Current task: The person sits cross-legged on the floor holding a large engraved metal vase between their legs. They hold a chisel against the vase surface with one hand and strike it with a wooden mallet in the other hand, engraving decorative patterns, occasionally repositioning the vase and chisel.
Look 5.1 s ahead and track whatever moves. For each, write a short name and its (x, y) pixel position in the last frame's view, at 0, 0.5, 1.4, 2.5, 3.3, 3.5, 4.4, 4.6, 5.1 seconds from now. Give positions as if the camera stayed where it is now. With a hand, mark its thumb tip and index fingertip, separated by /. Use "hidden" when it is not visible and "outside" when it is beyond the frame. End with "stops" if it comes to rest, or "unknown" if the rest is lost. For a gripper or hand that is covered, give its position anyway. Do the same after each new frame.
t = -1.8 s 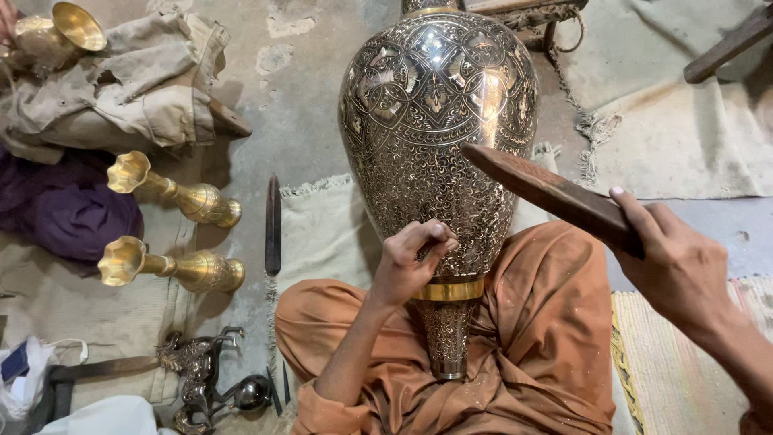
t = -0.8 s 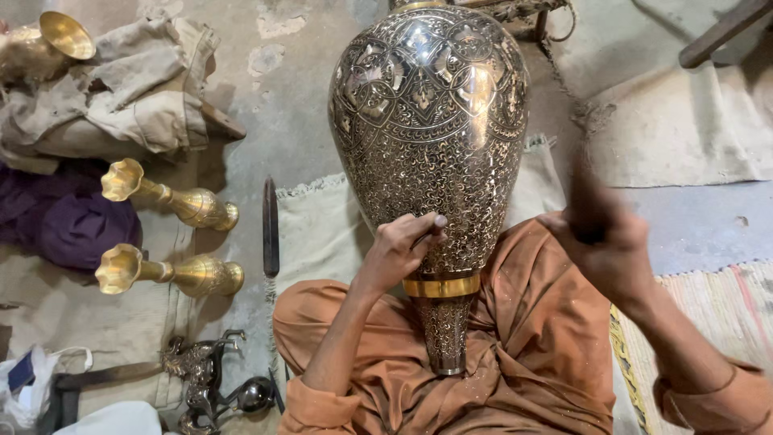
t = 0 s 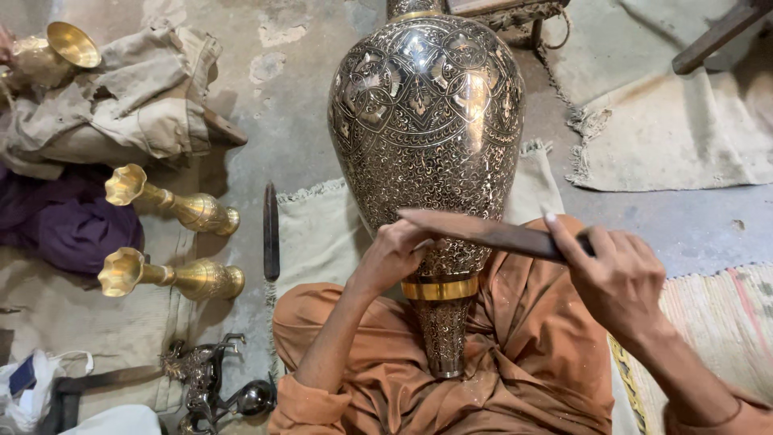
dark wooden mallet stick: (498, 234) (523, 218) (490, 236) (497, 242) (499, 249) (559, 234) (579, 228) (512, 244) (672, 221)
small metal chisel: (445, 229) (456, 229) hidden hidden hidden (452, 242) (465, 234) stops
left hand: (437, 243)/(442, 229) (447, 244)/(459, 220) (447, 246)/(463, 229) (453, 252)/(469, 239) (452, 251)/(473, 241) (451, 250)/(456, 236) (458, 248)/(466, 229) stops
right hand: (566, 248)/(558, 213) (580, 237)/(582, 208) (558, 247)/(569, 226) (546, 257)/(570, 229) (549, 271)/(570, 237) (555, 275)/(587, 247) (585, 261)/(630, 240) (571, 263)/(592, 244) (569, 252)/(608, 241)

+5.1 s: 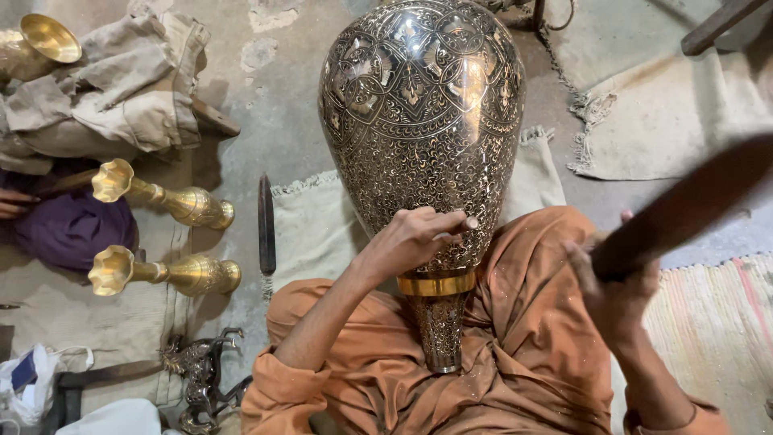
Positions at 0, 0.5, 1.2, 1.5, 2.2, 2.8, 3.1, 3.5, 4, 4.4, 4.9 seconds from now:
dark wooden mallet stick: (676, 211) (543, 234) (534, 201) (519, 172) (490, 175) (507, 177) (491, 184) (533, 109) (474, 199) (489, 177) (471, 201)
small metal chisel: (466, 225) (454, 223) (428, 217) (428, 217) (431, 221) (430, 223) (430, 221) (433, 221) (434, 220) (435, 219) hidden
left hand: (455, 236)/(464, 218) (451, 227)/(453, 218) (447, 227)/(441, 215) (447, 226)/(437, 211) (449, 228)/(441, 219) stops
right hand: (569, 243)/(610, 233) (592, 266)/(595, 227) (643, 218)/(607, 186) (618, 202)/(607, 148) (582, 197)/(565, 150) (622, 189)/(610, 136) (580, 191)/(577, 149) (566, 185)/(576, 158) (575, 187)/(552, 152) (565, 194)/(567, 154) (565, 199)/(544, 158)

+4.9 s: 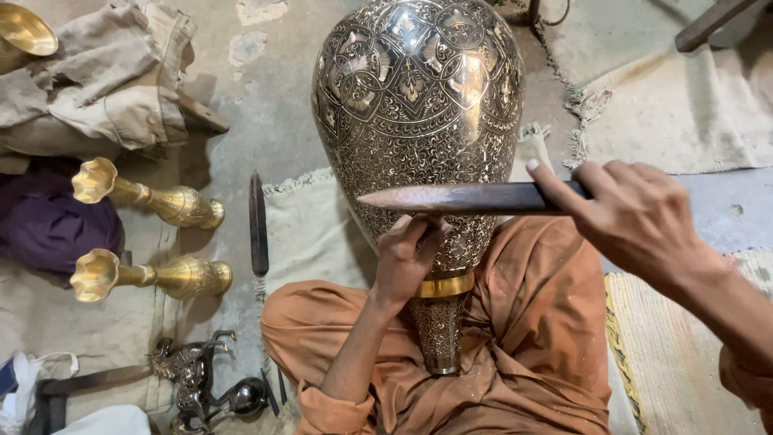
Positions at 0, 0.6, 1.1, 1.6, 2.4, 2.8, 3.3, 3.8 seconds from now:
dark wooden mallet stick: (469, 199) (470, 201) (568, 125) (526, 164) (487, 208) (565, 188) (536, 197) (676, 114)
small metal chisel: hidden hidden (434, 216) (433, 214) (431, 216) (430, 217) (449, 211) (450, 205)
left hand: (445, 228)/(440, 218) (445, 230)/(442, 221) (444, 230)/(439, 215) (440, 228)/(439, 211) (445, 227)/(441, 215) (448, 226)/(439, 215) (452, 223)/(456, 205) (451, 221)/(451, 198)
right hand: (563, 197)/(543, 156) (573, 195)/(552, 164) (570, 198)/(577, 155) (582, 183)/(600, 143) (585, 213)/(571, 177) (600, 239)/(626, 194) (621, 213)/(619, 177) (575, 211)/(615, 158)

